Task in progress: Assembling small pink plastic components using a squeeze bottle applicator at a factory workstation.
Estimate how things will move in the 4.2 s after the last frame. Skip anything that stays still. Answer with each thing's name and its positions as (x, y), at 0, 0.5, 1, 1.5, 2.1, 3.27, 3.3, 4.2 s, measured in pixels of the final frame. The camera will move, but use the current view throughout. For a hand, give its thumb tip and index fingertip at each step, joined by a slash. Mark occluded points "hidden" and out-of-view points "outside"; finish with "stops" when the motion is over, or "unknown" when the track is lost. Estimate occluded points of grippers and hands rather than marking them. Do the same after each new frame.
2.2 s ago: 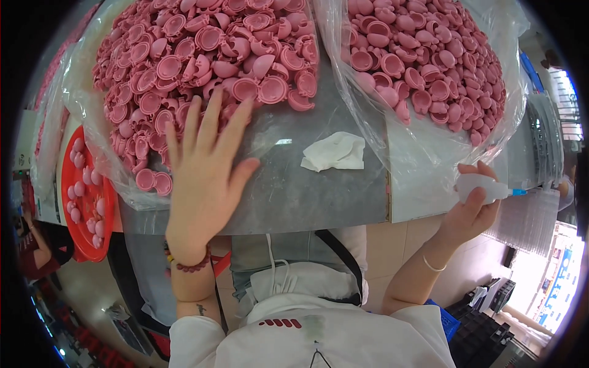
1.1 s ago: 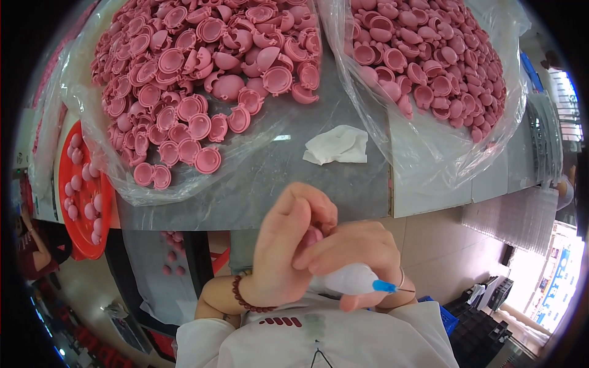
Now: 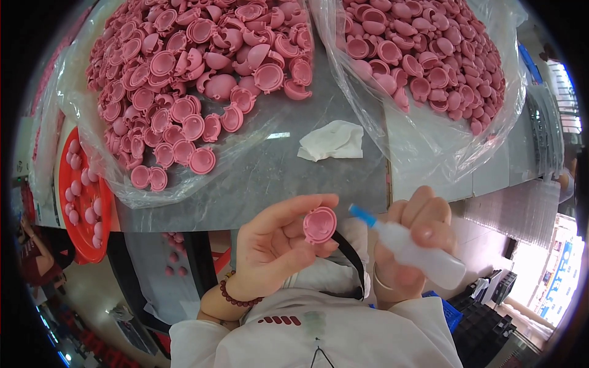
squeeze bottle with blue needle tip: (419, 255) (390, 280) (405, 270) (411, 258) (507, 163) (497, 157) stops
pink rimmed half-shell: (319, 225) (322, 231) (324, 237) (314, 233) (314, 234) (293, 221) (292, 219) (307, 230)
pink domed half-shell: hidden hidden hidden hidden hidden (343, 180) (342, 179) (313, 237)
left hand: (320, 257)/(314, 196) (320, 255)/(310, 200) (321, 265)/(314, 208) (314, 256)/(294, 205) (297, 256)/(314, 203) (295, 257)/(285, 200) (296, 253)/(283, 197) (314, 265)/(309, 212)
right hand: (384, 286)/(411, 232) (345, 307)/(369, 249) (363, 300)/(383, 237) (376, 278)/(380, 232) (501, 160)/(511, 160) (351, 195)/(352, 170) (352, 192)/(352, 168) (315, 266)/(327, 225)

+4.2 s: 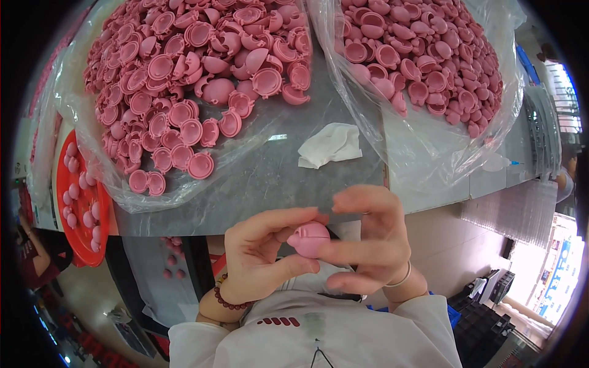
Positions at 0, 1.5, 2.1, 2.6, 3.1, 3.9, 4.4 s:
squeeze bottle with blue needle tip: (494, 163) (501, 162) (362, 262) (366, 252) (372, 238) (394, 298) (387, 302)
pink rimmed half-shell: (306, 236) (87, 180) hidden hidden hidden hidden hidden
pink domed half-shell: (313, 242) (90, 180) hidden hidden hidden hidden hidden
pink rimmed half-shell: (156, 183) (156, 183) (290, 217) (299, 238) (318, 233) (316, 245) (317, 243)
left hand: (313, 270)/(309, 217) (92, 179)/(82, 175) (291, 240)/(297, 216) (311, 247)/(318, 218) (310, 262)/(319, 208) (302, 269)/(301, 210) (310, 267)/(305, 216)
right hand: (315, 271)/(327, 231) (493, 156)/(496, 153) (348, 299)/(315, 266) (357, 285)/(336, 241) (368, 267)/(344, 225) (361, 338)/(379, 269) (344, 337)/(357, 270)

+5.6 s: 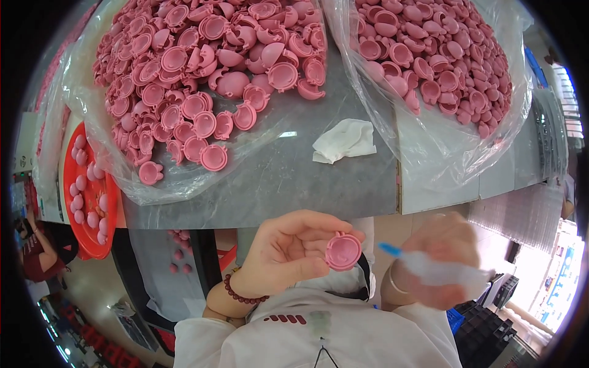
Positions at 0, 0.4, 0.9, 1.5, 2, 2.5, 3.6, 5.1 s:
squeeze bottle with blue needle tip: (442, 274) (516, 168) (513, 162) stops
pink rimmed half-shell: (342, 251) (330, 245) (332, 262) (306, 249) (325, 240) (324, 237) (338, 261) hidden
pink domed half-shell: hidden hidden (490, 104) (368, 180) (361, 227) (330, 245) (342, 266) hidden
left hand: (332, 268)/(337, 220) (315, 260)/(327, 216) (316, 279)/(319, 230) (290, 267)/(291, 216) (319, 266)/(308, 214) (322, 253)/(326, 218) (339, 288)/(349, 241) (97, 187)/(89, 176)
right hand: (441, 313)/(441, 246) (508, 165)/(518, 169) (484, 107)/(490, 93) (367, 197)/(371, 182) (354, 239)/(372, 214) (330, 248)/(345, 247) (324, 309)/(315, 219) (500, 158)/(517, 160)

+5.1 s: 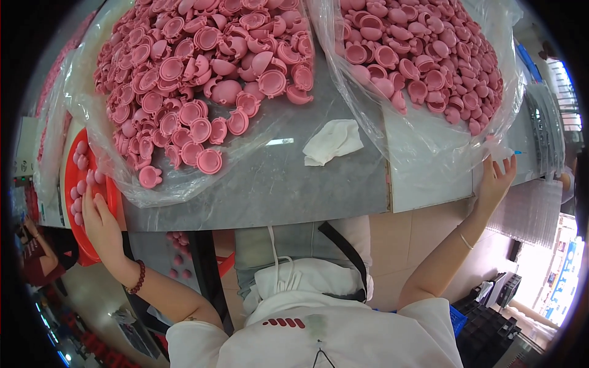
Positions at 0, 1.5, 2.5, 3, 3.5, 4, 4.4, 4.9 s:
squeeze bottle with blue needle tip: (500, 153) (376, 230) (378, 279) (394, 277) (385, 281) (483, 196) (496, 151) (496, 151)
left hand: (97, 194)/(89, 183) (301, 247)/(300, 213) (302, 244)/(306, 202) (304, 253)/(313, 210) (293, 249)/(305, 210) (284, 250)/(295, 207) (300, 243)/(303, 196) (305, 260)/(306, 215)
right hand: (490, 152)/(508, 153) (405, 243)/(381, 202) (334, 306)/(352, 249) (350, 310)/(372, 248) (351, 299)/(358, 257) (484, 207)/(498, 181) (494, 156)/(506, 154) (450, 129)/(457, 118)

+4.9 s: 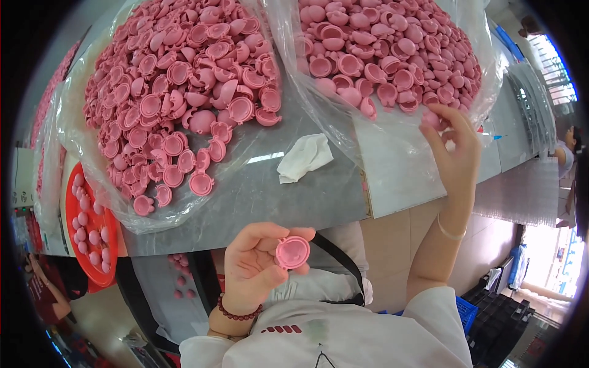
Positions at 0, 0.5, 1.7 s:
pink rimmed half-shell: (293, 252) (301, 242) (312, 271)
pink domed half-shell: (431, 120) (309, 245) (316, 273)
left hand: (285, 273)/(283, 232) (304, 266)/(293, 233) (285, 263)/(333, 249)
right hand: (427, 127)/(433, 113) (313, 262)/(313, 233) (302, 294)/(296, 256)

